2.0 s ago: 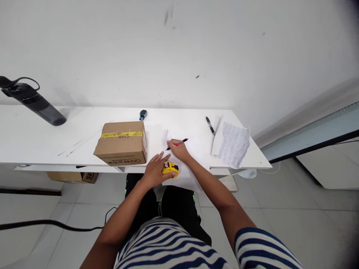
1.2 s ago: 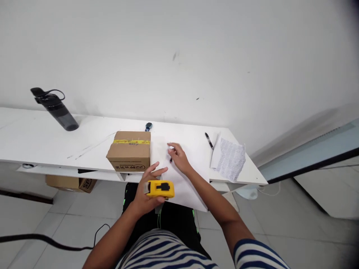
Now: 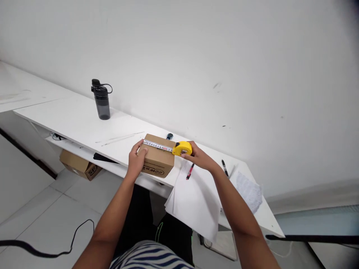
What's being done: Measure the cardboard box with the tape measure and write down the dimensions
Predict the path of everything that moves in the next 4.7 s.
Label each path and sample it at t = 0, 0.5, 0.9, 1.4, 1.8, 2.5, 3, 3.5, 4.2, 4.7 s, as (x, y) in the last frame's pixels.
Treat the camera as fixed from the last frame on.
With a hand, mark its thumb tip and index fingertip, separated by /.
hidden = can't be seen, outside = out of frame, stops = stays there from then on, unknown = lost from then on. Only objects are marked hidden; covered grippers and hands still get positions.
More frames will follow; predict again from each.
cardboard box with yellow tape: (158, 155) (157, 158) (158, 152) (158, 155) (156, 155) (156, 153) (149, 153) (160, 159) (162, 153) (162, 155)
yellow tape measure: (183, 149) (158, 141) (156, 128) (158, 131) (156, 132) (167, 140) (159, 124) (152, 139) (187, 140) (169, 139)
left hand: (145, 148)/(143, 140) (148, 148)/(142, 140) (146, 139)/(137, 130) (148, 142)/(145, 136) (150, 139)/(150, 135) (150, 138)/(151, 133) (131, 154)/(128, 147) (152, 149)/(144, 139) (153, 148)/(149, 136) (153, 147)/(149, 135)
right hand: (180, 154)/(181, 146) (157, 146)/(160, 137) (153, 131)/(160, 123) (157, 131)/(163, 125) (156, 136)/(160, 125) (164, 145)/(170, 134) (159, 127)/(159, 122) (154, 143)/(153, 126) (189, 145)/(188, 130) (171, 143)/(170, 127)

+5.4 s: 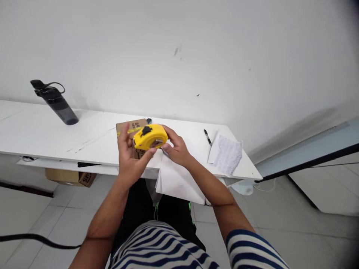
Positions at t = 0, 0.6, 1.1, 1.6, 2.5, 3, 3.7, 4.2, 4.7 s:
yellow tape measure: (150, 137) (164, 160) (165, 158) (166, 158) (167, 158) (167, 159) (167, 158) (166, 160) (153, 169)
red pen: (170, 145) (172, 143) (180, 142) (179, 143) (178, 143) (179, 143) (180, 142) (181, 143) (157, 144)
left hand: (155, 150)/(126, 123) (164, 164)/(162, 152) (166, 157)/(166, 149) (168, 162)/(167, 153) (169, 162)/(168, 155) (169, 163)/(167, 156) (169, 163)/(168, 155) (169, 163)/(168, 154) (150, 190)/(145, 158)
right hand: (161, 139)/(156, 125) (176, 146)/(170, 142) (172, 136)/(173, 138) (171, 138)/(170, 146) (171, 140)/(170, 147) (171, 140)/(171, 147) (173, 139)/(172, 147) (177, 137)/(175, 140) (170, 174)/(156, 143)

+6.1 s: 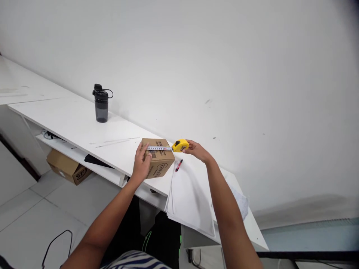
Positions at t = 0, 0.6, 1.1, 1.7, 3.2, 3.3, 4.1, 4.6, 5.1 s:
cardboard box with yellow tape: (157, 158) (157, 157) (160, 162) (158, 160) (151, 168) (152, 168) (153, 165) (151, 164) (153, 170)
yellow tape measure: (180, 146) (179, 142) (166, 138) (183, 158) (147, 147) (146, 146) (185, 169) (181, 166) (158, 150)
left hand: (149, 153)/(149, 143) (148, 153)/(148, 144) (158, 150)/(147, 139) (157, 149)/(156, 141) (144, 160)/(135, 148) (145, 161)/(135, 147) (140, 155)/(142, 148) (140, 154)/(141, 148) (144, 155)/(144, 146)
right hand: (184, 151)/(180, 142) (178, 148)/(180, 141) (161, 137)/(169, 136) (176, 160)/(184, 153) (146, 153)/(147, 136) (144, 153)/(144, 136) (182, 175)/(185, 162) (177, 170)/(181, 157) (156, 156)/(159, 145)

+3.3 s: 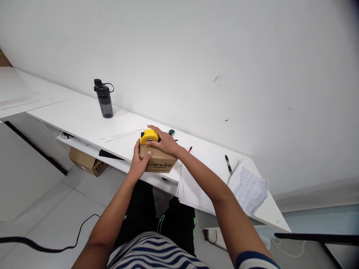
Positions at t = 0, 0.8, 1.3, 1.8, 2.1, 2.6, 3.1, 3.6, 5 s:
cardboard box with yellow tape: (159, 158) (160, 155) (158, 154) (161, 159) (166, 143) (167, 138) stops
yellow tape measure: (149, 136) (191, 156) (187, 152) (161, 139) (208, 154) (188, 161) (183, 174) stops
red pen: (190, 150) (190, 150) (190, 150) (190, 150) (190, 150) (190, 150) (194, 143) (207, 157) (202, 158)
left hand: (150, 151)/(139, 138) (145, 145)/(146, 139) (145, 145)/(146, 139) (149, 145)/(148, 137) (156, 134)/(153, 127) (193, 166)/(187, 159) (185, 176)/(184, 170) stops
right hand: (148, 143)/(147, 126) (189, 162)/(192, 149) (183, 157)/(187, 144) (160, 145)/(163, 134) (206, 155)/(212, 152) (201, 159)/(188, 155) (197, 148)/(193, 145) (193, 152)/(191, 159) (190, 155)/(193, 163)

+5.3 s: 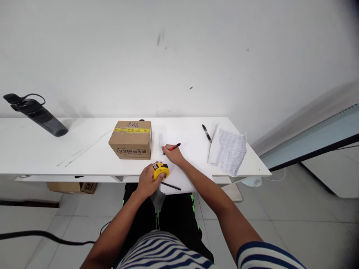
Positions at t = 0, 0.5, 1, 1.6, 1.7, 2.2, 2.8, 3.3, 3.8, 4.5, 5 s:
cardboard box with yellow tape: (131, 139) (131, 139) (131, 139) (131, 139) (131, 139) (134, 150) (134, 145) (130, 147) (132, 149) (131, 148) (121, 150)
yellow tape measure: (161, 170) (161, 171) (160, 173) (114, 140) (109, 132) (118, 133) (146, 133) (116, 120) (115, 125) (129, 136) (102, 124)
red pen: (172, 148) (173, 147) (171, 150) (127, 179) (103, 196) stops
left hand: (162, 173)/(159, 165) (162, 173)/(159, 165) (162, 174)/(159, 170) (114, 146)/(112, 129) (109, 138)/(101, 127) (114, 143)/(113, 135) (114, 142)/(113, 133) (121, 147)/(113, 142) (113, 130)/(118, 129) (114, 131)/(120, 128) (93, 149)/(100, 141)
right hand: (162, 147)/(169, 153) (164, 146)/(171, 151) (166, 144)/(166, 146) (108, 150)/(120, 128) (102, 138)/(113, 121) (118, 140)/(120, 128) (143, 141)/(145, 128) (112, 123)/(120, 110) (111, 128)/(115, 116) (126, 142)/(129, 126) (95, 129)/(100, 109)

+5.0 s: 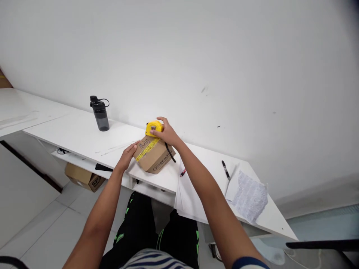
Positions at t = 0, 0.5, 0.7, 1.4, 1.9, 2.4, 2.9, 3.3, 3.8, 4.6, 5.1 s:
cardboard box with yellow tape: (153, 154) (139, 163) (143, 166) (146, 161) (147, 162) (144, 154) stops
yellow tape measure: (154, 129) (139, 143) (136, 142) (165, 151) (155, 149) (175, 152) (183, 191) stops
red pen: (183, 173) (183, 173) (183, 173) (183, 173) (183, 173) (183, 173) (183, 173) (201, 158) (208, 168) stops
left hand: (137, 145)/(140, 141) (121, 153)/(122, 147) (133, 155)/(127, 143) (131, 151)/(132, 145) (133, 150)/(134, 144) unknown
right hand: (151, 131)/(155, 119) (138, 146)/(137, 133) (135, 147)/(133, 134) (163, 157)/(161, 143) (152, 154)/(151, 138) (173, 160)/(182, 140) (202, 180)/(189, 172) (194, 162)/(192, 160) (188, 165)/(188, 173) stops

